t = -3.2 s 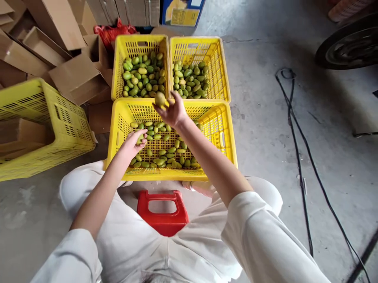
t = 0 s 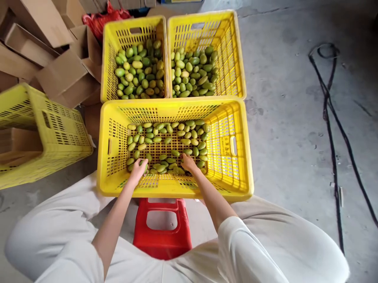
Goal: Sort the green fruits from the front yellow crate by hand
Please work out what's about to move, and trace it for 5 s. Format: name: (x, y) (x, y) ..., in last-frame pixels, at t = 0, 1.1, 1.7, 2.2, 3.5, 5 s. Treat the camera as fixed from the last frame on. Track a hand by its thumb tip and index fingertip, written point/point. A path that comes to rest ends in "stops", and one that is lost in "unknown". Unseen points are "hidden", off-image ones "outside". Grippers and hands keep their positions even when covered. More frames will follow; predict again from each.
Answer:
large green mango: hidden (143, 174) (132, 174) (134, 171) (114, 175) (145, 161)
olive-green mango: hidden (188, 160) (198, 196) (202, 173) (202, 169) (186, 163)
left hand: (150, 161)/(147, 162) (146, 170)/(145, 163) (144, 159)/(140, 163) (147, 164)/(141, 158) (122, 165)/(121, 163) (154, 147)/(152, 152)

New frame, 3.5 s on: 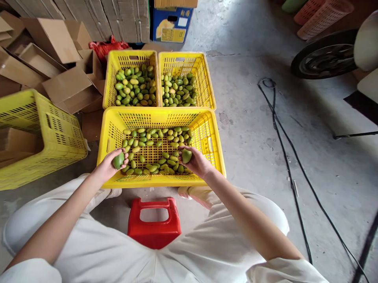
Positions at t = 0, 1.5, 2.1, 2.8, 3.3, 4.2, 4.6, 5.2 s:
large green mango: (118, 160) (144, 147) (144, 153) (142, 149) (147, 146) (142, 149) (142, 147) (149, 142)
olive-green mango: (187, 156) (175, 151) (183, 152) (184, 152) (180, 151) (186, 148) (183, 145) (179, 142)
left hand: (125, 152)/(124, 152) (151, 136)/(149, 142) (156, 144)/(151, 147) (152, 138)/(148, 144) (155, 143)/(150, 141) (153, 138)/(148, 140) (155, 145)/(150, 143) (151, 139)/(151, 136)
right hand: (182, 148)/(183, 148) (171, 137)/(168, 143) (176, 137)/(177, 146) (174, 137)/(177, 146) (174, 143)/(176, 140) (177, 139)/(181, 142) (178, 137)/(180, 139) (180, 135)/(178, 134)

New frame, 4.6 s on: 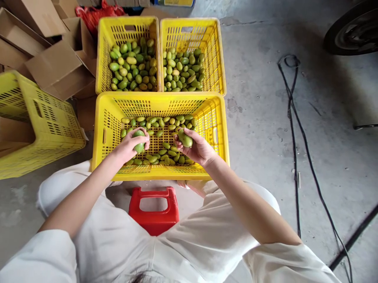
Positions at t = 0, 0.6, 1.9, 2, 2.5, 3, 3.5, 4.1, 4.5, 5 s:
large green mango: (138, 141) (147, 135) (138, 126) (136, 129) (138, 130) (135, 134) (145, 148) (150, 143) (132, 133) (149, 151)
olive-green mango: (185, 139) (180, 135) (183, 134) (186, 132) (202, 126) (192, 138) (183, 143) (176, 140) (186, 135) (179, 145)
left hand: (153, 140)/(147, 136) (149, 131)/(148, 128) (140, 118)/(141, 120) (143, 122)/(138, 124) (139, 118)/(142, 121) (145, 124)/(142, 126) (158, 151)/(152, 146) (156, 139)/(154, 137) (139, 119)/(138, 130) (156, 141)/(155, 145)
right hand: (180, 130)/(182, 131) (182, 127)/(179, 126) (186, 125)/(181, 126) (187, 125)/(186, 127) (207, 111)/(198, 118) (184, 126)/(188, 128) (173, 143)/(175, 139) (173, 142)/(173, 133) (183, 126)/(180, 128) (170, 142)/(176, 137)

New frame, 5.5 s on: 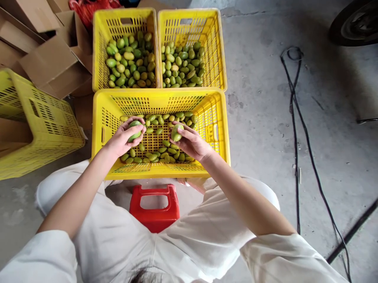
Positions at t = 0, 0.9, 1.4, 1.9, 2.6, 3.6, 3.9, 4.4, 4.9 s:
large green mango: (135, 130) (143, 135) (135, 138) (150, 145) (141, 137) (147, 134) (139, 136) (135, 136) (137, 132)
olive-green mango: (177, 132) (183, 141) (181, 133) (184, 140) (186, 136) (190, 128) (182, 136) (189, 135) (183, 129)
left hand: (146, 127)/(143, 124) (144, 125)/(146, 128) (145, 124)/(139, 129) (156, 137)/(153, 138) (137, 119)/(146, 127) (149, 129)/(149, 125) (150, 131)/(146, 131) (143, 124)/(140, 127) (137, 121)/(141, 124)
right hand: (176, 130)/(176, 125) (174, 133)/(179, 132) (181, 119)/(177, 124) (181, 120)/(179, 131) (181, 120)/(182, 128) (185, 122)/(187, 119) (174, 134)/(177, 131) (181, 125)/(188, 126) (187, 117)/(185, 121)

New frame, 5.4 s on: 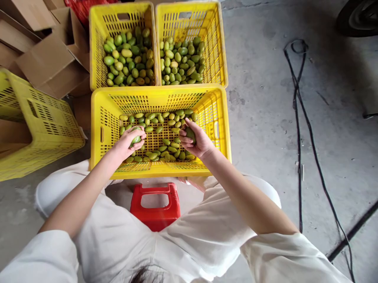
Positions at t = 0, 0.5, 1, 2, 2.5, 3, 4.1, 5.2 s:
large green mango: (136, 137) (135, 135) (141, 132) (136, 136) (141, 139) (137, 136) (125, 60) (125, 60)
olive-green mango: (190, 134) (186, 139) (180, 132) (182, 139) (181, 131) hidden hidden hidden
left hand: (147, 130)/(141, 131) (146, 129)/(140, 127) (142, 123)/(142, 123) (146, 126)/(141, 129) (138, 127)/(144, 132) (132, 129)/(138, 130) (130, 139)/(127, 136) (148, 144)/(145, 135)
right hand: (181, 117)/(186, 128) (174, 132)/(181, 128) (178, 119)/(179, 122) (171, 133)/(177, 132) (181, 124)/(179, 123) (171, 150)/(173, 149) (160, 131)/(160, 132) (159, 143)/(155, 137)

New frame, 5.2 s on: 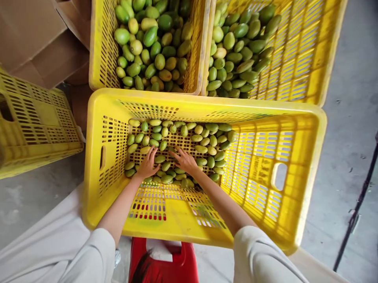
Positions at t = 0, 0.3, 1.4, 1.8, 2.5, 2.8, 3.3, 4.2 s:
pale yellow-green mango: hidden hidden hidden (141, 168) outside outside outside outside
green mango: hidden hidden hidden (182, 172) outside outside outside outside
left hand: (161, 162)/(158, 147) (164, 146)/(160, 130) (144, 178)/(144, 168) (151, 170)/(144, 165) outside outside outside outside/(178, 270)
right hand: (174, 160)/(169, 151) (174, 164)/(171, 153) (169, 155)/(170, 147) (182, 182)/(183, 162) outside outside outside outside/(220, 266)

